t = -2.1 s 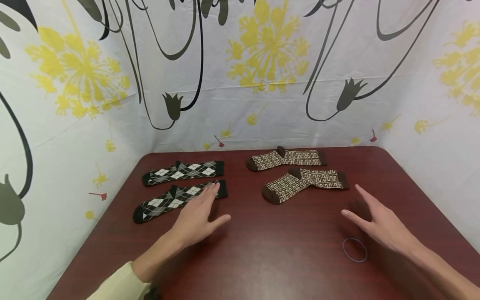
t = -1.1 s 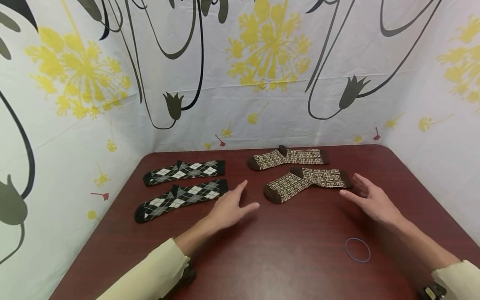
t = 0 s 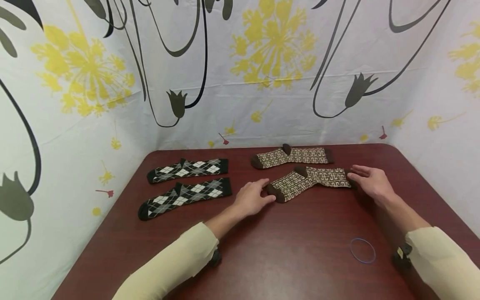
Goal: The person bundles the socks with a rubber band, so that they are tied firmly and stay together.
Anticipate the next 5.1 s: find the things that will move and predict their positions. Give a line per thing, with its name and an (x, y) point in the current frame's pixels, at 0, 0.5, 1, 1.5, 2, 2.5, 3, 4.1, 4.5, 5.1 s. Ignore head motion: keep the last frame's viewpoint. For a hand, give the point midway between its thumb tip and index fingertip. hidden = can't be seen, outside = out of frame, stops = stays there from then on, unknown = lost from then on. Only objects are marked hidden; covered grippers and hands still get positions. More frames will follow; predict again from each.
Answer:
brown patterned sock: (308, 178) (308, 178) (308, 178) (308, 180) (307, 184) (298, 186) (287, 192) (270, 222) (269, 226) (269, 229)
left hand: (279, 187) (281, 186) (280, 186) (280, 185) (276, 184) (263, 184) (247, 189) (226, 216) (225, 220) (224, 226)
right hand: (357, 168) (358, 170) (356, 171) (355, 170) (355, 170) (347, 173) (338, 183) (329, 213) (329, 219) (331, 224)

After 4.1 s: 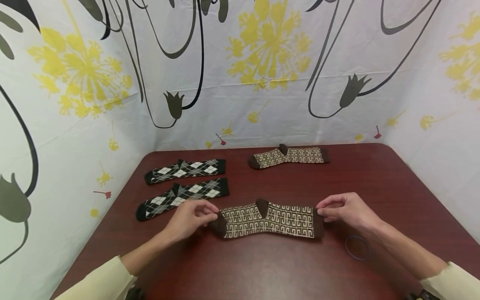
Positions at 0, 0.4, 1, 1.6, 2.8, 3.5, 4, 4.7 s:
left hand: (223, 215) (222, 220) (222, 225) (222, 224) (224, 202) (243, 179) (255, 171) (262, 164)
right hand: (324, 211) (324, 217) (326, 223) (325, 221) (335, 193) (342, 170) (336, 161) (336, 160)

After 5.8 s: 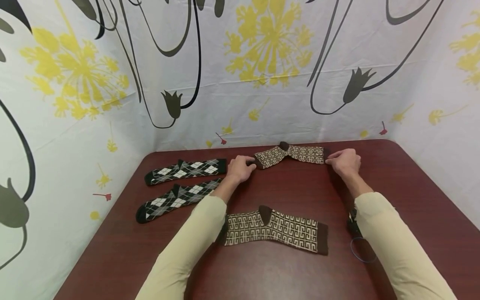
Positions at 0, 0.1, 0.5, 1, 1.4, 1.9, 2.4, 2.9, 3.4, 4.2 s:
brown patterned sock: (289, 152) (290, 152) (288, 157) (287, 166) (288, 179) (289, 187) stops
left hand: (262, 162) (262, 163) (263, 167) (259, 169) (256, 174) (254, 180) (251, 180) (252, 181) (252, 181) (246, 180)
right hand: (334, 159) (333, 160) (328, 168) (334, 176) (341, 186) (344, 196) (345, 180) (342, 182) (342, 181) (346, 177)

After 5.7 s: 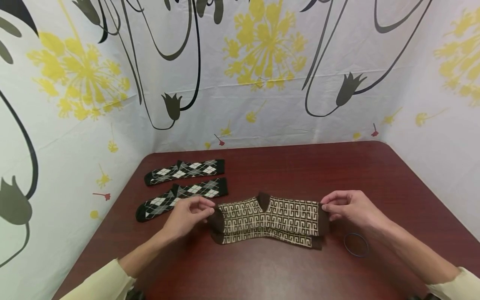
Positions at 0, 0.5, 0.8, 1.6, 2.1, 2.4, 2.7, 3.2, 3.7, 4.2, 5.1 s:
brown patterned sock: (268, 215) (268, 223) stops
left hand: (220, 209) (220, 216) (221, 218) (219, 217) (218, 219) (219, 219) (220, 219) (222, 219) (221, 218) stops
right hand: (328, 208) (327, 215) (327, 216) (327, 215) (325, 217) stops

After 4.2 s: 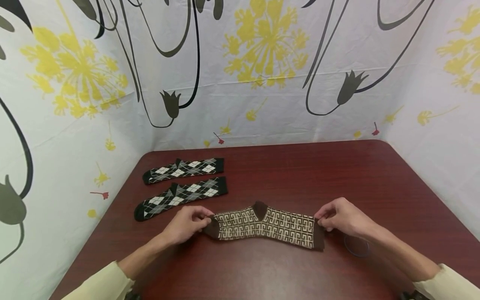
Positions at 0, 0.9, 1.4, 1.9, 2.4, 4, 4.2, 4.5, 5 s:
brown patterned sock: (264, 224) (263, 224) (263, 224) (262, 216) (261, 213) (256, 215) stops
left hand: (219, 219) (218, 217) (218, 215) (218, 208) (217, 207) (158, 190) (154, 194) (150, 197) (151, 201)
right hand: (325, 222) (324, 221) (323, 221) (320, 211) (319, 207) (255, 181) (247, 183) (240, 181) (230, 177)

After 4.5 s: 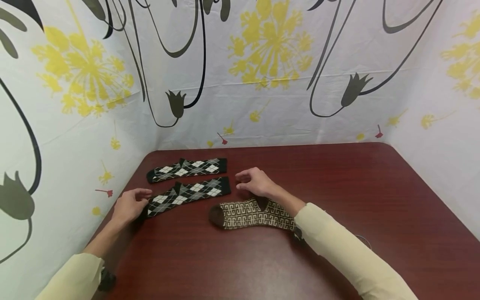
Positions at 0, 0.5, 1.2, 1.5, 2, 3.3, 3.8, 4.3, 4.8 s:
black argyle sock: (185, 195) (185, 195) (185, 194) (185, 194) (187, 193) (224, 174) (244, 184) (261, 200) (265, 211)
left hand: (154, 196) (154, 200) (153, 202) (154, 201) (155, 201) (186, 180) (206, 185) (220, 195) (226, 203)
right hand: (243, 182) (233, 177) (231, 177) (230, 177) (234, 173) (282, 165) (306, 174) (323, 194) (327, 205)

